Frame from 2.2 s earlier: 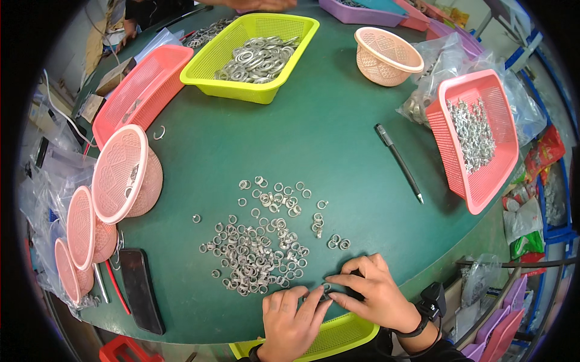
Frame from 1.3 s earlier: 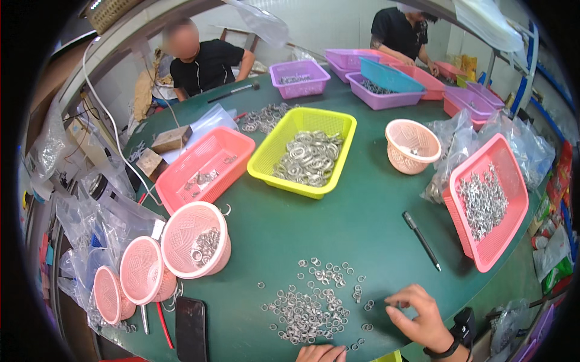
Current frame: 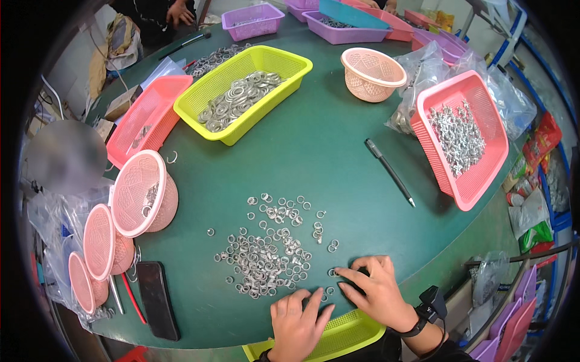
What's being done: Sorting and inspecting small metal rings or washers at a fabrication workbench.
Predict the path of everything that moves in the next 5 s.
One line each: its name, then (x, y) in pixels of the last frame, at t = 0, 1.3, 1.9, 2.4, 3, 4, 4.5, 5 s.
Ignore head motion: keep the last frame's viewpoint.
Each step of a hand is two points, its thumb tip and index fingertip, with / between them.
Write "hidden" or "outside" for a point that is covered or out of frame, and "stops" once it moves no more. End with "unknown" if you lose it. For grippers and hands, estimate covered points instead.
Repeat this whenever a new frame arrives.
small silver ring: hidden (351, 303) (347, 308) (356, 304) (348, 315) stops
left hand: (327, 308)/(321, 295) (339, 306)/(339, 301) (341, 316)/(340, 302) (336, 317)/(333, 304) (336, 314)/(345, 306) (333, 316)/(344, 307) unknown
right hand: (344, 287)/(341, 272) (356, 309)/(350, 295) (356, 311)/(349, 298) (361, 304)/(360, 293) (355, 316)/(351, 307) stops

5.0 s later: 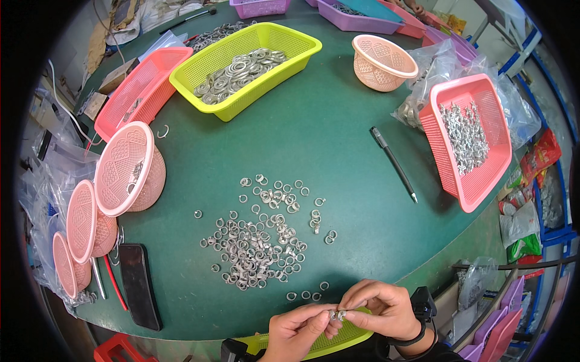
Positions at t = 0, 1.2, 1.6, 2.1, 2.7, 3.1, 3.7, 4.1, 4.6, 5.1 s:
thick silver ring: hidden hidden hidden hidden (330, 232) (354, 228) stops
small silver ring: hidden hidden hidden hidden hidden hidden hidden (296, 301) (298, 303) (303, 316)
right hand: (348, 317)/(345, 306) (336, 255)/(336, 239) (333, 254)/(328, 239) (329, 243)/(321, 225) (339, 240)/(340, 230) (358, 236)/(357, 226) (345, 277)/(341, 261) (340, 296)/(337, 282) (336, 308)/(336, 290) (326, 320)/(324, 305)

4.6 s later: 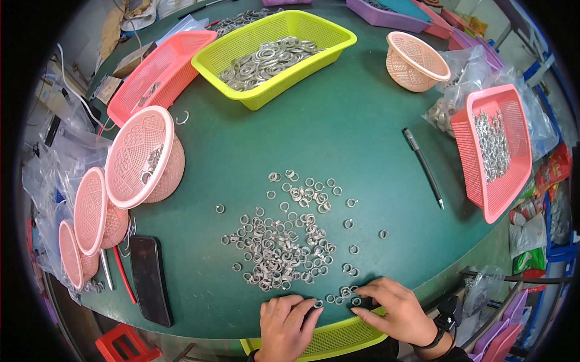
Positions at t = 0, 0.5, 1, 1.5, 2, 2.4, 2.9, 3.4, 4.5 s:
small silver ring: (318, 303) (323, 317) hidden hidden hidden hidden hidden hidden hidden
left hand: (316, 311)/(312, 302) (322, 324)/(318, 313) (327, 310)/(325, 304) (348, 306)/(341, 289) (347, 302)/(339, 286) (348, 303)/(340, 287) (349, 302)/(338, 285) (344, 302)/(334, 287) (343, 303)/(335, 289)
right hand: (356, 311)/(358, 292) (347, 323)/(347, 308) (357, 304)/(358, 292) (364, 289)/(359, 279) (369, 275)/(356, 260) (370, 250)/(354, 231) (371, 233)/(354, 211) (366, 273)/(364, 257) (348, 284)/(352, 265)

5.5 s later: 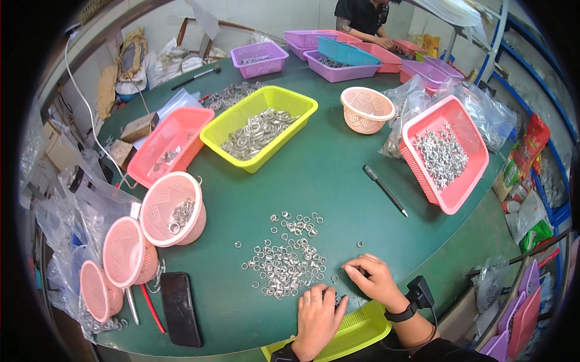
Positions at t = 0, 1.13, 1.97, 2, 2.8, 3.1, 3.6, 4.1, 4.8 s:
left hand: (344, 300)/(333, 290) (336, 302)/(327, 293) (334, 316)/(326, 308) (334, 316)/(326, 308) (341, 331)/(338, 317) (334, 322)/(325, 311) (326, 317)/(318, 309) (327, 315)/(319, 308) (329, 317)/(323, 309)
right hand: (346, 271)/(345, 268) (348, 240)/(347, 226) (345, 302)/(330, 295) (345, 303)/(330, 296) (346, 304)/(326, 299) (338, 304)/(320, 297) (340, 303)/(323, 296) (338, 302)/(320, 297) (343, 297)/(328, 288)

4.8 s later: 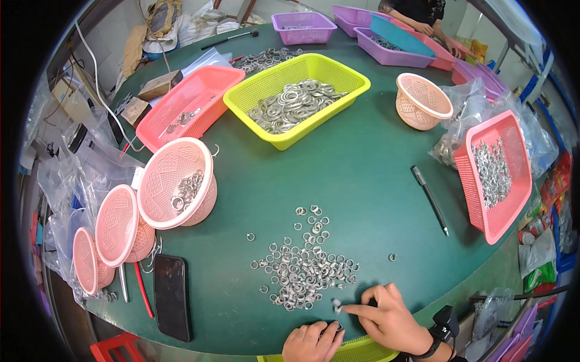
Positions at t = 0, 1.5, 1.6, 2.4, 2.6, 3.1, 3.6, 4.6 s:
left hand: (339, 332)/(336, 324) (354, 360)/(353, 348) (353, 359)/(353, 348) (342, 332)/(330, 317) (351, 341)/(347, 327) (353, 344)/(352, 332) (348, 334)/(345, 326) (340, 332)/(330, 319)
right hand: (360, 314)/(347, 303) (359, 324)/(345, 312) (361, 325)/(347, 313) (359, 327)/(343, 322) (360, 300)/(346, 288) (371, 301)/(354, 286) (365, 314)/(351, 304) (352, 320)/(335, 308)

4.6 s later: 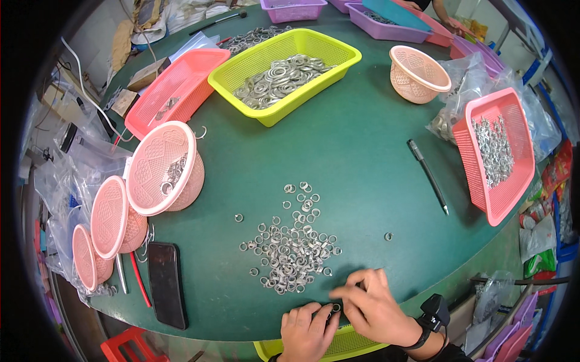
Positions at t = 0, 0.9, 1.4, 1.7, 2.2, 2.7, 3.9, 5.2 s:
thick silver ring: (388, 236) (388, 236) (388, 236) (388, 236) (386, 237) hidden (375, 231) (375, 231)
left hand: (335, 316)/(325, 303) (339, 313)/(332, 304) (337, 311)/(331, 306) (343, 318)/(336, 309) (333, 312)/(331, 305) (340, 313)/(342, 300) (338, 311)/(330, 307) (333, 322)/(330, 316)
right hand: (347, 304)/(328, 291) (356, 302)/(340, 296) (357, 275)/(341, 257) (360, 289)/(346, 278) (387, 244)/(390, 233) (299, 274)/(295, 256) (341, 296)/(335, 291) (352, 296)/(340, 285)

